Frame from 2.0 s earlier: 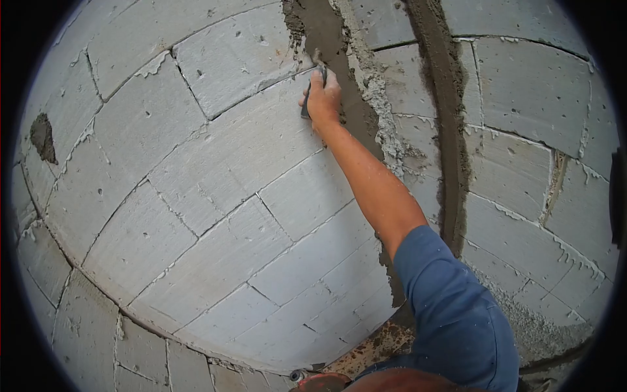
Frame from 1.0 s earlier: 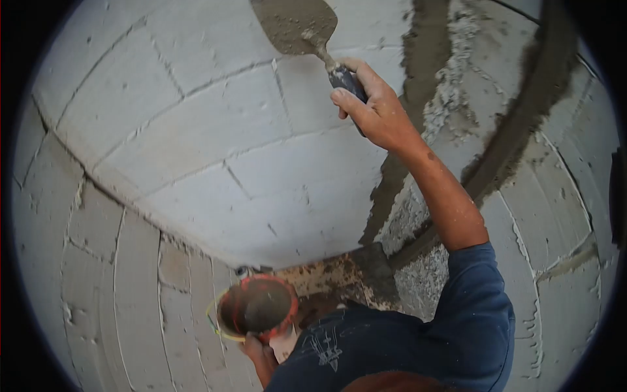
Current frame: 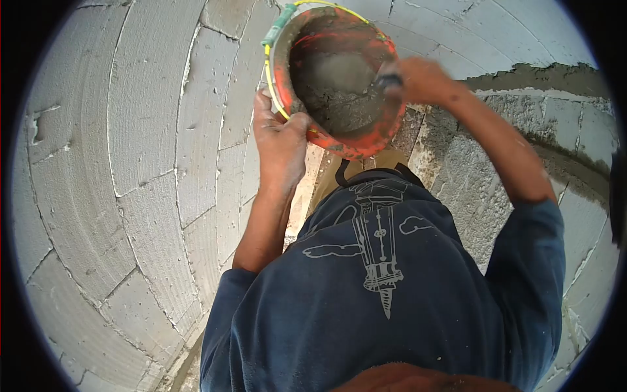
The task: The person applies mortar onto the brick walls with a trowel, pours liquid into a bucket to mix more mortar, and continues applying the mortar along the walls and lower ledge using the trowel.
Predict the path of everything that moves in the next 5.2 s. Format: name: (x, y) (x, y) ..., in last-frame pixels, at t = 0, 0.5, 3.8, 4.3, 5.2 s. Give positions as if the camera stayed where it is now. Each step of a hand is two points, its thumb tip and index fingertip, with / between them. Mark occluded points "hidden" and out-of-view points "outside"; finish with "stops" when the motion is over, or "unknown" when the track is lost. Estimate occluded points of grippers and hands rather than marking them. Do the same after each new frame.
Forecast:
metal trowel with dark handle: (361, 78) (334, 81) hidden (363, 75) (299, 159)
orange bucket with yellow handle: (335, 82) (311, 86) hidden (323, 77) (289, 170)
left hand: (303, 115)/(288, 84) (281, 127)/(260, 101) unknown
right hand: (384, 97)/(376, 84) (374, 107)/(366, 93) unknown

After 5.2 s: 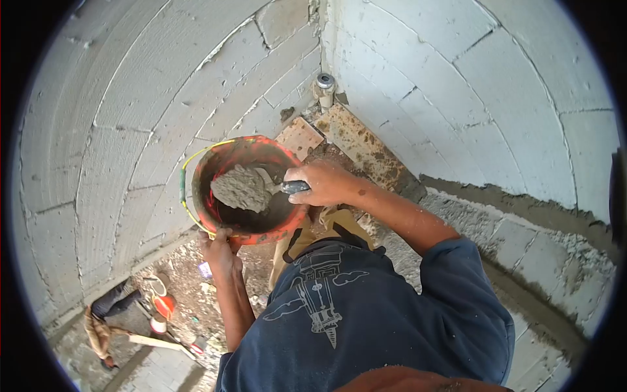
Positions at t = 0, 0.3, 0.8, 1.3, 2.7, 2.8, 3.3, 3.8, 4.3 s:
metal trowel with dark handle: (265, 186) (316, 131) (284, 135) (255, 177) (220, 210) (231, 202) (351, 62) (270, 116) (226, 179)
orange bucket with yellow handle: (250, 190) (246, 208) (234, 201) (227, 187) (207, 209) (213, 206) (254, 182) (228, 148) (207, 171)
left hand: (226, 227)/(213, 215) (233, 246)/(225, 240) (218, 231)/(207, 221) (195, 197)/(189, 194) (191, 233)/(186, 228) (198, 233)/(193, 229) (234, 206)/(228, 198) (205, 162)/(195, 168) (178, 187)/(173, 184)
right hand: (295, 199)/(290, 182) (345, 118)/(346, 130) (318, 142)/(311, 125) (273, 171)/(269, 164) (240, 215)/(238, 203) (252, 205)/(251, 196) (369, 74)/(368, 67) (298, 128)/(291, 120) (252, 180)/(247, 173)

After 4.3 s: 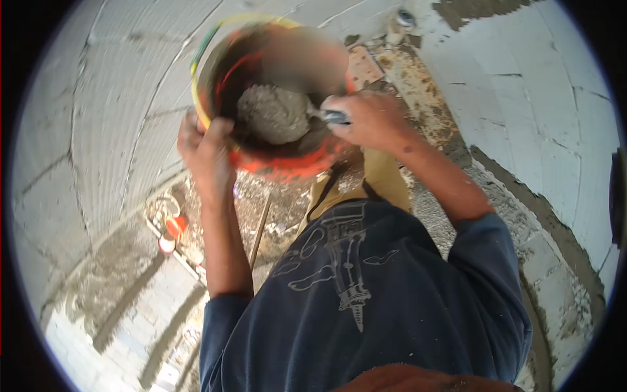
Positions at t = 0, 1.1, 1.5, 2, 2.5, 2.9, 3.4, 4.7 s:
metal trowel with dark handle: (299, 114) (443, 42) (479, 26) (379, 69) (357, 85) (346, 98) (460, 48) (374, 83)
orange bucket with yellow handle: (277, 101) (344, 120) (356, 99) (358, 82) (363, 62) (339, 85) (337, 123) (374, 87)
left hand: (228, 121)/(219, 117) (322, 150)/(317, 143) (333, 119)/(330, 112) (334, 98)/(336, 88) (341, 84)/(342, 71) (312, 106)/(309, 94) (322, 142)/(319, 136) (361, 96)/(357, 87)
right hand: (338, 123)/(331, 112) (445, 62)/(448, 54) (479, 42)/(483, 33) (389, 88)/(389, 84) (372, 98)/(369, 89) (364, 110)/(360, 103) (464, 55)/(462, 55) (382, 89)/(382, 89)

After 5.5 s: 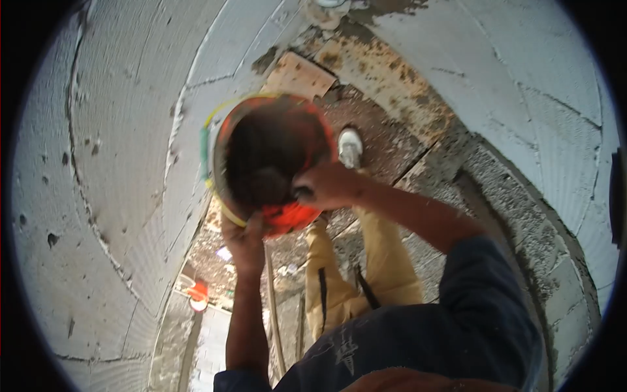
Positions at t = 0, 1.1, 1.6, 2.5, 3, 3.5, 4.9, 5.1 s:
metal trowel with dark handle: (284, 188) (378, 33) (389, 21) (379, 30) (396, 28) (393, 21) outside outside
orange bucket with yellow handle: (274, 165) (307, 183) (294, 188) (305, 185) (306, 181) (303, 183) outside outside
left hand: (258, 213)/(244, 195) (294, 219)/(297, 216) (288, 231)/(289, 227) (297, 223)/(297, 218) (300, 219)/(298, 214) (296, 222)/(299, 218) outside outside
right hand: (303, 200)/(301, 188) (382, 51)/(386, 41) (398, 54)/(400, 42) (383, 53)/(386, 42) (398, 56)/(400, 44) (397, 52)/(402, 40) outside outside

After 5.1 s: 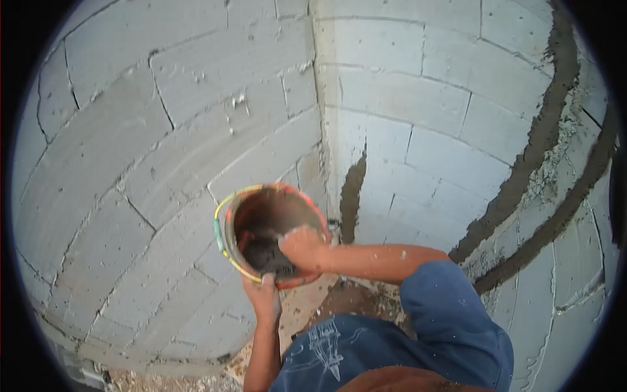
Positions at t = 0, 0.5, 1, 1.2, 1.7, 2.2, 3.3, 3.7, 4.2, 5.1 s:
metal trowel with dark handle: (275, 238) (271, 224) (264, 264) (260, 255) (269, 271) (287, 263) (365, 139) (363, 174) (360, 184) (367, 168)
orange bucket with yellow handle: (275, 235) (267, 237) (258, 252) (247, 248) (266, 261) (256, 265) (289, 267) (300, 246) (306, 248) (301, 242)
left hand: (272, 281)/(251, 257) (261, 275)/(241, 254) (254, 286)/(240, 270) (242, 284)/(227, 269) (260, 294)/(247, 278) (250, 297)/(234, 279) (281, 286)/(268, 282) (291, 262)/(280, 259) (298, 262)/(285, 259) (288, 258)/(278, 252)
right hand: (294, 242)/(296, 240) (288, 226)/(287, 223) (282, 268)/(282, 265) (286, 253)/(279, 244) (286, 275)/(284, 269) (300, 261)/(302, 253) (365, 150)/(365, 152) (362, 184)/(365, 183) (365, 197)/(368, 193) (371, 181)/(375, 178)

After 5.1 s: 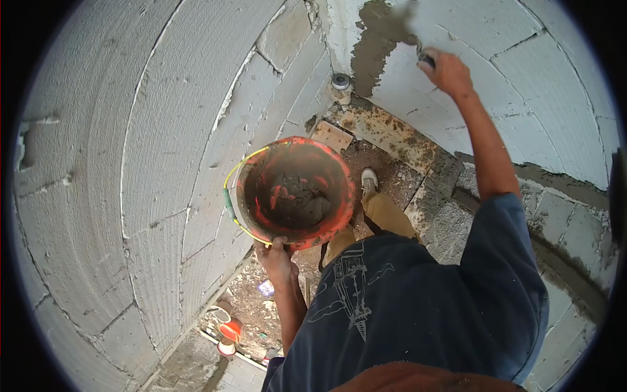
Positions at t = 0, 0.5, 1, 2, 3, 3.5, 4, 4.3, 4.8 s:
metal trowel with dark handle: (411, 37) (334, 168) (281, 251) (395, 38) (402, 42) outside (320, 142) (302, 151) (304, 170)
orange bucket with yellow handle: (296, 193) (294, 193) (264, 200) (279, 211) (286, 204) (294, 193) (310, 189) (304, 184) (330, 195)
left hand: (283, 239)/(266, 224) (280, 248)/(257, 224) (245, 267)/(226, 245) (265, 262)/(248, 249) (270, 254)/(258, 243) (273, 243)/(259, 228) (288, 233)/(271, 221) (286, 231)/(268, 212) (304, 233)/(292, 225)
right hand: (419, 65)/(425, 58) (355, 172)/(359, 159) (339, 261)/(336, 234) (397, 59)/(403, 50) (409, 60)/(412, 52) (448, 19)/(451, 11) (358, 169)/(351, 154) (329, 181)/(330, 174) (336, 185)/(338, 178)

